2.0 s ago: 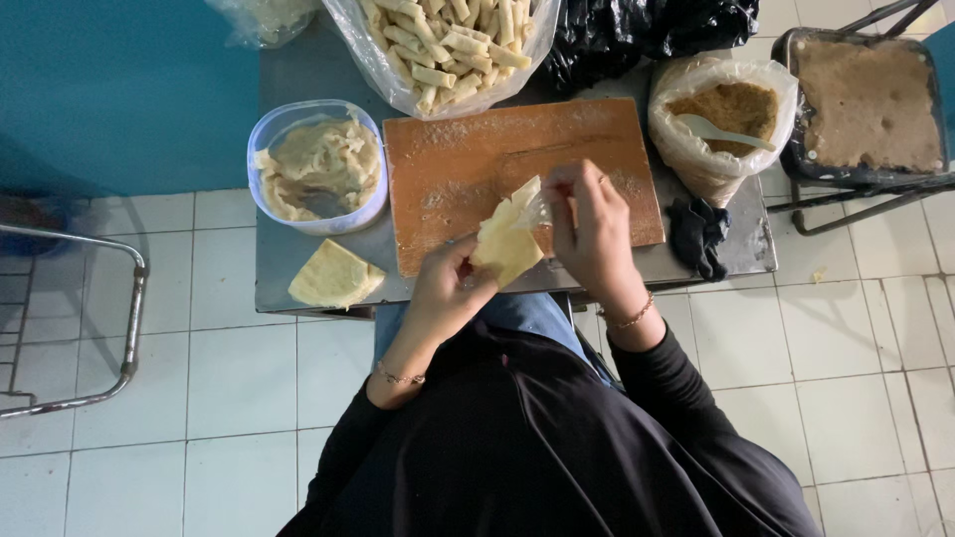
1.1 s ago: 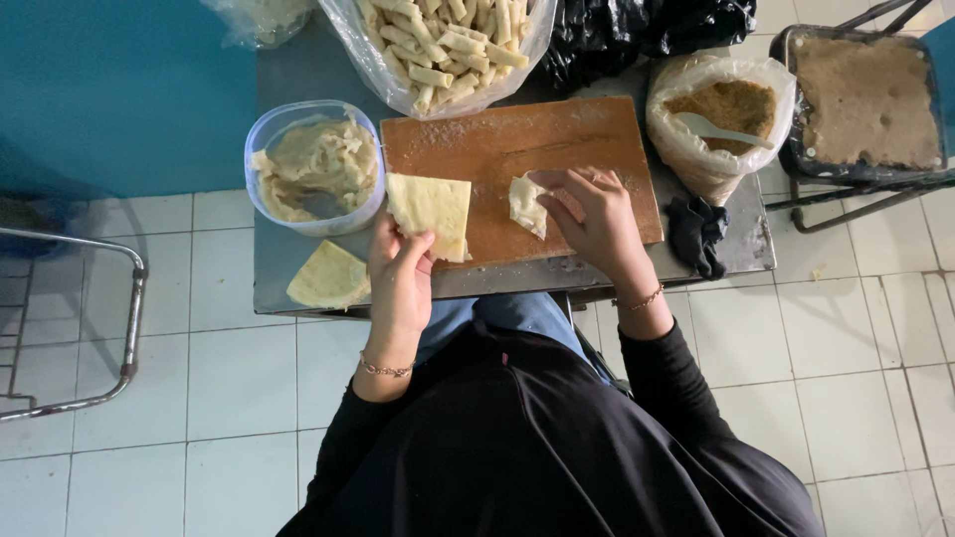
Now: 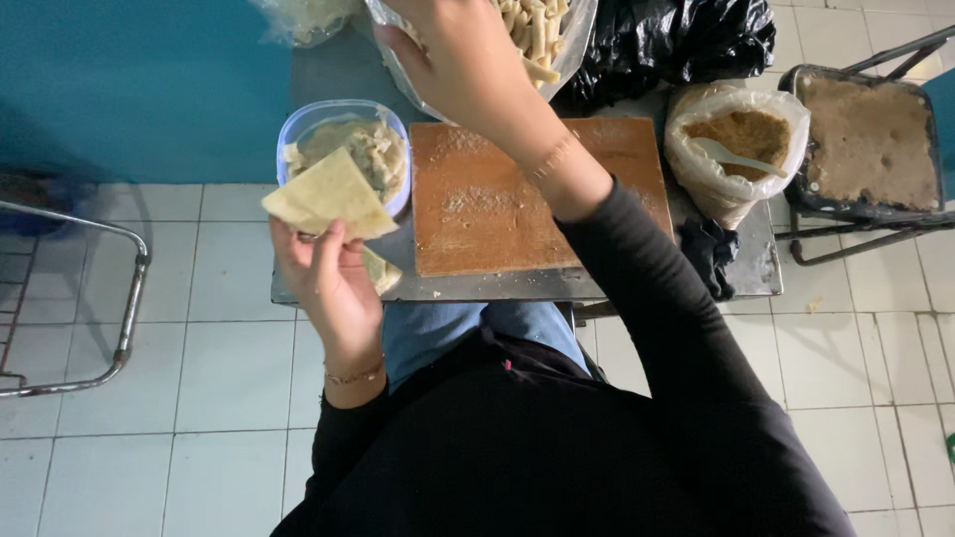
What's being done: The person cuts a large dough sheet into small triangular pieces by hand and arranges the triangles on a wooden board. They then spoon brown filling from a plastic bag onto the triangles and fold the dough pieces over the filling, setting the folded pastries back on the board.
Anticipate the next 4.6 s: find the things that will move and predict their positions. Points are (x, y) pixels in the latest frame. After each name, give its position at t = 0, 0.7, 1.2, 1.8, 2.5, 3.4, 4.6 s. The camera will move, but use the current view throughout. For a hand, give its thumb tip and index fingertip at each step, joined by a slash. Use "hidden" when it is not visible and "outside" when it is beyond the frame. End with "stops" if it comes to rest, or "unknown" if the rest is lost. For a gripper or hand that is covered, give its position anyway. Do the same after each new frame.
stack of dough wrappers: (331, 197) (498, 228) (503, 234) (492, 245) (500, 248) (506, 261) (515, 250)
left hand: (336, 227)/(293, 183) (491, 271)/(480, 214) (504, 274)/(488, 219) (499, 270)/(498, 264) (511, 279)/(498, 274) (510, 277)/(501, 275) (500, 275)/(486, 274)
right hand: (408, 47)/(385, 1) (511, 277)/(516, 235) (527, 265)/(525, 251) (522, 273)/(525, 250) (520, 278)/(526, 260) (526, 265)/(531, 256) (526, 250)/(535, 243)

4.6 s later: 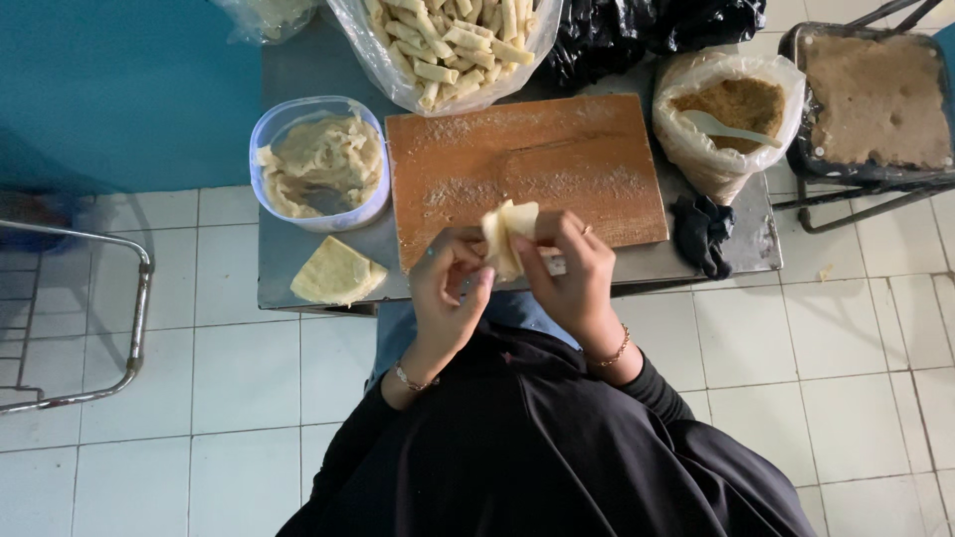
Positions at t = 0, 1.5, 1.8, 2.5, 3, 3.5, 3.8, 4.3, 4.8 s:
stack of dough wrappers: (504, 240) (471, 229) (477, 233) (499, 244) (504, 255) (505, 256) (492, 256) (470, 241) (459, 237)
thin dough triangle: (522, 222) (621, 191) (617, 199) stops
thin dough triangle: hidden hidden hidden hidden hidden (521, 259) (525, 225) (589, 190) (554, 203)
left hand: (491, 266)/(477, 266) (458, 240)/(452, 243) (461, 239)/(461, 238) (516, 275)/(500, 251) (505, 263)/(487, 263) (506, 259)/(479, 266) (486, 255)/(467, 261) (461, 250)/(447, 238) (449, 246)/(436, 227)
right hand: (516, 239)/(524, 231) (619, 214)/(617, 209) (585, 247)/(591, 225) (519, 266)/(516, 252) (521, 257)/(522, 252) (528, 243)/(530, 240) (552, 218)/(549, 222) (635, 187)/(618, 181) (560, 232)/(558, 228)

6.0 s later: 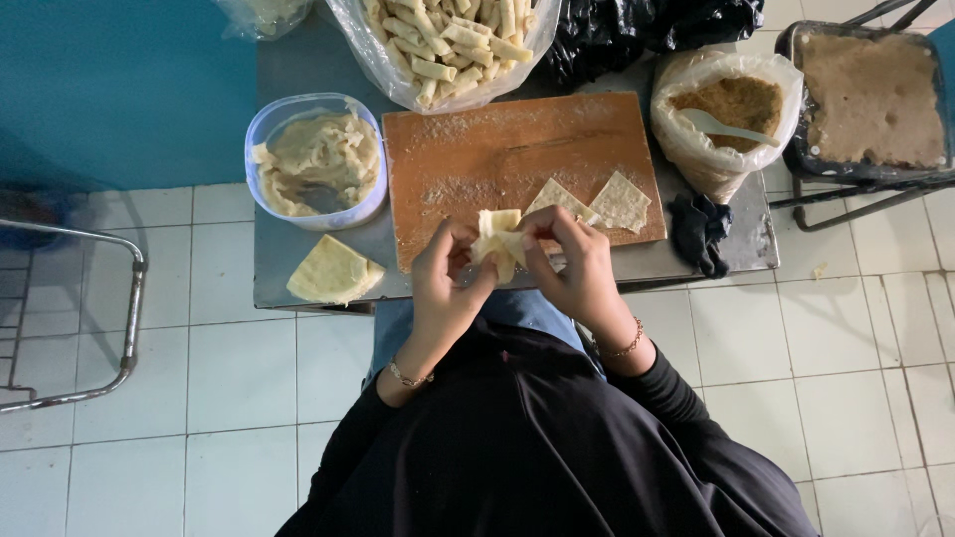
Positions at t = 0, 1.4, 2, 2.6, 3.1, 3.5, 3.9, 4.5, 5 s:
stack of dough wrappers: (497, 239) (444, 246) (431, 236) (489, 236) (481, 228) (479, 228) (481, 233) (484, 246) (487, 252)
thin dough triangle: (509, 245) (594, 161) (485, 220) (498, 210) stops
left hand: (495, 258)/(477, 248) (431, 235)/(414, 227) (424, 227)/(404, 217) (507, 278)/(487, 209) (490, 270)/(471, 200) (495, 269)/(466, 190) (504, 281)/(470, 189) (485, 280)/(469, 189) (490, 273)/(479, 189)
right hand: (528, 238)/(529, 231) (604, 179)/(601, 176) (498, 251)/(500, 237) (499, 259)/(502, 240) (499, 270)/(495, 241) (504, 263)/(491, 240) (508, 268)/(490, 240) (520, 267)/(497, 211) (522, 259)/(507, 228)

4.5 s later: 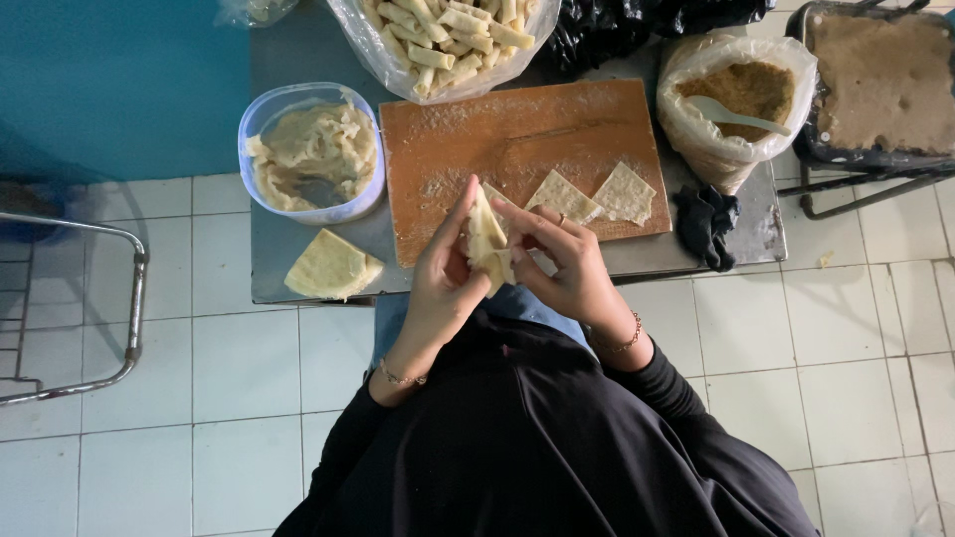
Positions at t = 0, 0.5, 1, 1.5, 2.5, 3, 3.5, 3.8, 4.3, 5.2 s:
stack of dough wrappers: (485, 239) (488, 245) (478, 236) (484, 243) (414, 227) (391, 220) (461, 209) (479, 201) (496, 205) (498, 227)
thin dough triangle: hidden hidden (502, 242) (533, 240) (544, 192) (631, 95) (590, 119) (599, 122) stops
left hand: (486, 273)/(469, 180) (491, 265)/(479, 181) (472, 257)/(472, 191) (471, 261)/(472, 194) (403, 220)/(401, 213) (379, 213)/(379, 208) (442, 218)/(435, 184) (473, 234)/(456, 182) (489, 245)/(481, 237) (499, 249)/(487, 235)
right hand: (522, 260)/(498, 203) (524, 252)/(509, 221) (521, 232)/(498, 220) (513, 238)/(534, 240) (557, 195)/(554, 182) (648, 98)/(638, 96) (593, 149)/(587, 130) (526, 229)/(525, 196) (501, 244)/(505, 222) (518, 241)/(517, 233)

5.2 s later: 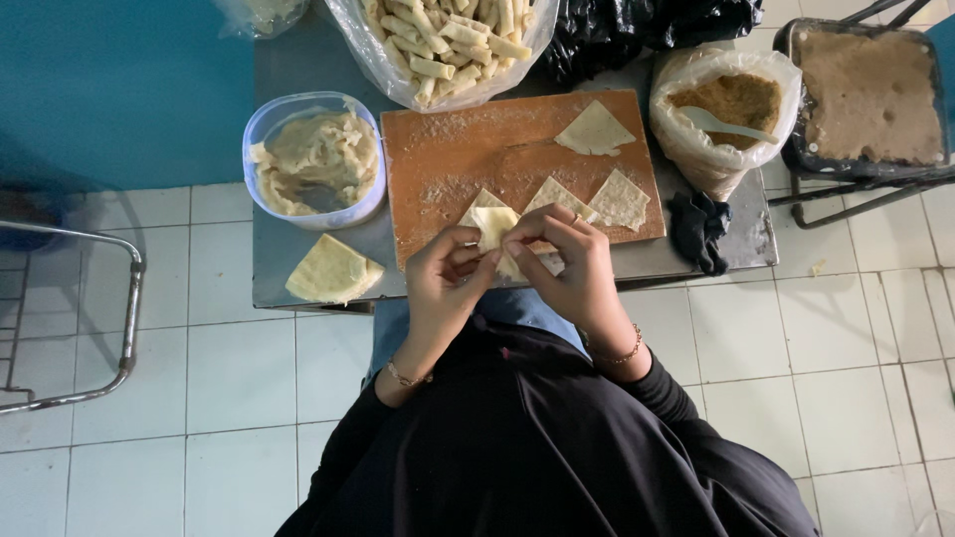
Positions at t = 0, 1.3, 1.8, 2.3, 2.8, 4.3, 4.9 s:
stack of dough wrappers: (495, 233) (504, 247) (499, 251) (494, 258) (489, 240) (437, 230) (437, 229)
thin dough triangle: hidden hidden hidden (507, 246) (510, 228) (556, 121) (534, 146)
left hand: (496, 255)/(485, 241) (499, 263)/(492, 253) (493, 261)/(482, 262) (473, 252)/(463, 260) (481, 258)/(465, 267) (423, 222)/(414, 240) (424, 223)/(416, 241)
right hand: (516, 246)/(514, 239) (521, 251)/(525, 243) (504, 260)/(517, 242) (523, 231)/(535, 239) (507, 244)/(530, 200) (554, 129)/(564, 110) (538, 112)/(539, 110)

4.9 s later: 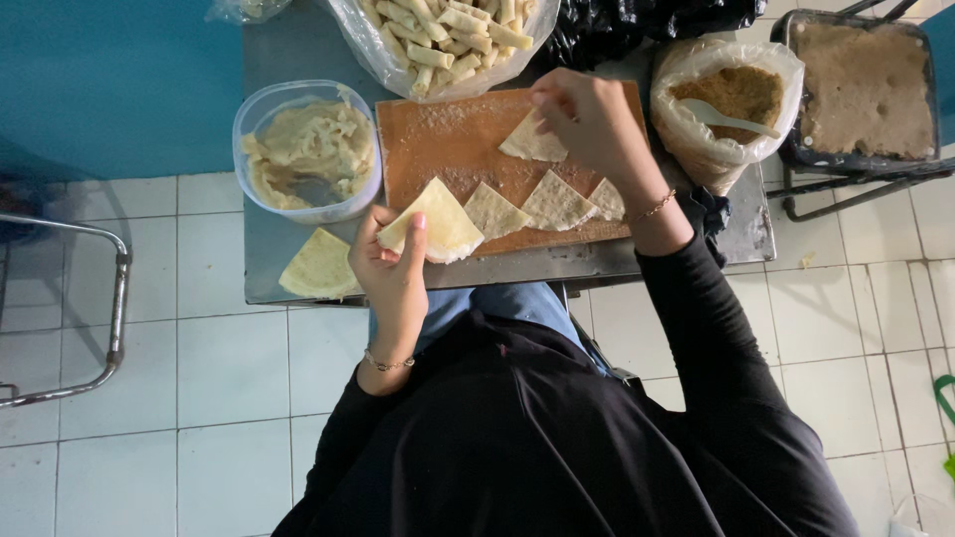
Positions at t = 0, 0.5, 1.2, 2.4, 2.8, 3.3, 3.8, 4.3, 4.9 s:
stack of dough wrappers: (434, 222) (465, 218) (477, 229) (490, 253) (450, 235) (390, 226) (394, 227) (427, 218) (455, 213)
thin dough triangle: hidden hidden hidden (487, 231) (513, 217) (523, 204) (467, 126) (471, 135) (471, 135)
left hand: (421, 216)/(412, 235) (454, 222)/(456, 204) (485, 247)/(459, 180) (474, 244)/(451, 170) (440, 240)/(403, 177) (375, 217)/(350, 180) (383, 215)/(359, 179) (442, 217)/(420, 173) (441, 226)/(433, 173)
right hand: (537, 103)/(537, 101) (481, 254)/(480, 222) (499, 233)/(499, 225) (502, 230)/(506, 219) (558, 191)/(550, 195) (544, 178)/(539, 180) (471, 144)/(475, 142) (455, 218)/(447, 192) (503, 196)/(493, 195)

